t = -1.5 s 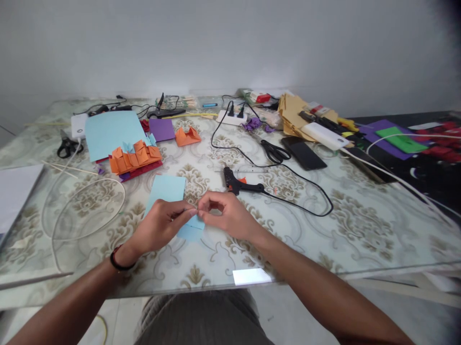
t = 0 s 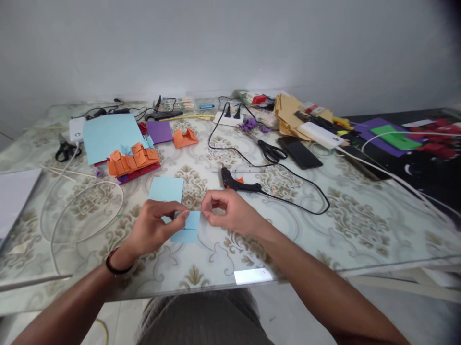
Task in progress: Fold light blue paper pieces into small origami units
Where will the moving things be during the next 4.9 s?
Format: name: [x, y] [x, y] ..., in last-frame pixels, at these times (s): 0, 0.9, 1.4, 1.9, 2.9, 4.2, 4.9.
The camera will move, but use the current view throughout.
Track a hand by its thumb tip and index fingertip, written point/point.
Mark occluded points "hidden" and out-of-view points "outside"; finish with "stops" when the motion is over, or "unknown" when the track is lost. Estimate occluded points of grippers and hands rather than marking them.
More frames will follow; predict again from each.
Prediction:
small folded light blue paper: [187, 226] [194, 226] [203, 216] [195, 228] [195, 224] [194, 220] [193, 206]
left hand: [186, 210]/[187, 220] [192, 217]/[191, 219] [181, 210]/[177, 215] [194, 219]/[194, 229] [188, 217]/[189, 220] [187, 211]/[187, 219] [188, 203]/[186, 207]
right hand: [206, 216]/[206, 215] [196, 218]/[197, 217] [204, 211]/[205, 210] [200, 221]/[202, 220] [198, 218]/[198, 217] [204, 213]/[205, 213] [197, 207]/[205, 211]

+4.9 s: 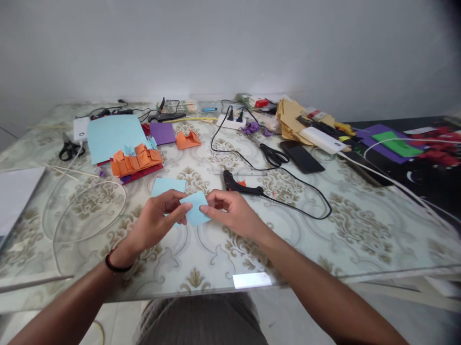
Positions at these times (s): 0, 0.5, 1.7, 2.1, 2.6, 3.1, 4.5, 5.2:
small folded light blue paper: [196, 208] [196, 215] [199, 223] [194, 222] [192, 220] [199, 220] stops
left hand: [191, 205]/[188, 208] [199, 222]/[193, 234] [197, 217]/[190, 224] [196, 211]/[176, 222] [195, 212]/[188, 218] [197, 215]/[182, 229] [193, 208]/[194, 210] [192, 211]/[191, 215]
right hand: [200, 209]/[207, 213] [197, 211]/[202, 216] [198, 209]/[203, 212] [198, 210]/[201, 211] [199, 210]/[205, 210] [196, 212]/[199, 212] [198, 218]/[201, 216] [197, 213]/[198, 214]

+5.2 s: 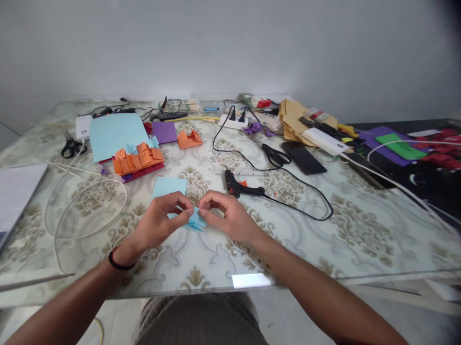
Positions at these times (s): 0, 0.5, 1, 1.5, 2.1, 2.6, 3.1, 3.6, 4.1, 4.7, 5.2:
small folded light blue paper: [197, 219] [200, 221] [198, 203] [191, 201] [192, 206] [191, 209] [193, 211] [199, 214] [197, 212] stops
left hand: [193, 210]/[192, 214] [192, 216]/[192, 217] [190, 195]/[193, 207] [185, 195]/[189, 203] [190, 206]/[189, 211] [195, 212]/[189, 218] [196, 211]/[190, 218] [201, 222]/[192, 222] [200, 219]/[186, 217] [200, 220]/[201, 207] [201, 218]/[197, 215]
right hand: [198, 212]/[199, 213] [200, 210]/[204, 212] [206, 207]/[204, 208] [195, 224]/[193, 226] [199, 223]/[196, 215] [197, 226]/[196, 220] [196, 221]/[207, 212] [198, 217]/[207, 204] [202, 208]/[207, 212] stops

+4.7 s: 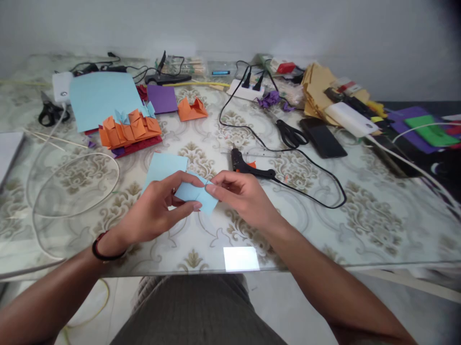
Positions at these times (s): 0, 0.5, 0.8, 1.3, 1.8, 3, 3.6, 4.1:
left hand: [201, 204]/[202, 189] [201, 202]/[197, 198] [194, 199]/[200, 196] [199, 198]/[198, 196] [199, 200]/[203, 197] [197, 201]/[197, 188] [193, 186]/[192, 189] [196, 191]/[190, 189]
right hand: [204, 190]/[210, 195] [204, 189]/[211, 196] [204, 189]/[212, 196] [204, 187]/[210, 195] [203, 191]/[215, 198] [196, 198]/[206, 204] [197, 195]/[217, 202] [195, 200]/[205, 205]

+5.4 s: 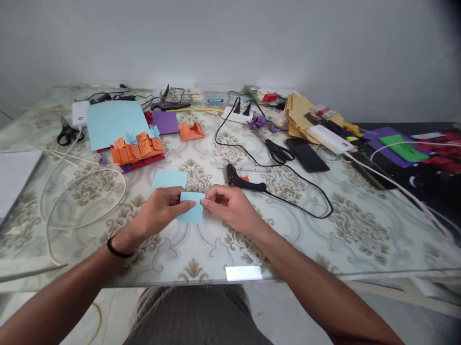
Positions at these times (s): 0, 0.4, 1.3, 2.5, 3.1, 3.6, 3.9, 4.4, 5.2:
small folded light blue paper: [192, 207] [196, 207] [184, 199] [201, 212] [198, 211] [201, 210] [203, 210] [202, 217] [207, 201]
left hand: [195, 201]/[184, 210] [197, 204]/[191, 210] [187, 196]/[187, 197] [196, 214]/[202, 215] [196, 215]/[199, 217] [194, 211]/[199, 213] [190, 210]/[197, 214] [192, 218]/[199, 221] [184, 193]/[184, 206]
right hand: [199, 202]/[207, 206] [199, 207]/[202, 204] [210, 201]/[213, 201] [208, 213]/[206, 216] [207, 215]/[208, 218] [210, 214]/[210, 212] [211, 210]/[208, 215] [205, 218]/[205, 223] [216, 203]/[213, 209]

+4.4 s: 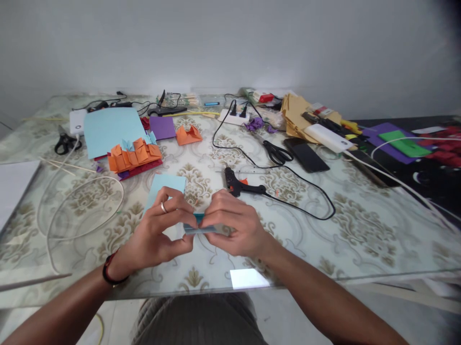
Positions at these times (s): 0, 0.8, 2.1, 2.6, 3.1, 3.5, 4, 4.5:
small folded light blue paper: [200, 224] [204, 208] [191, 209] [188, 210] [190, 213] [200, 222] [200, 225] [198, 218]
left hand: [190, 226]/[197, 229] [180, 200]/[181, 213] [186, 201]/[187, 192] [189, 204]/[187, 191] [195, 215]/[191, 212] [199, 222]/[198, 214] [200, 218]/[197, 226] [196, 213]/[197, 216]
right hand: [203, 226]/[202, 231] [213, 210]/[210, 216] [210, 208]/[201, 213] [199, 226]/[192, 221] [197, 229]/[199, 227] [196, 223]/[201, 219] [195, 226]/[194, 209] [197, 216]/[202, 219]

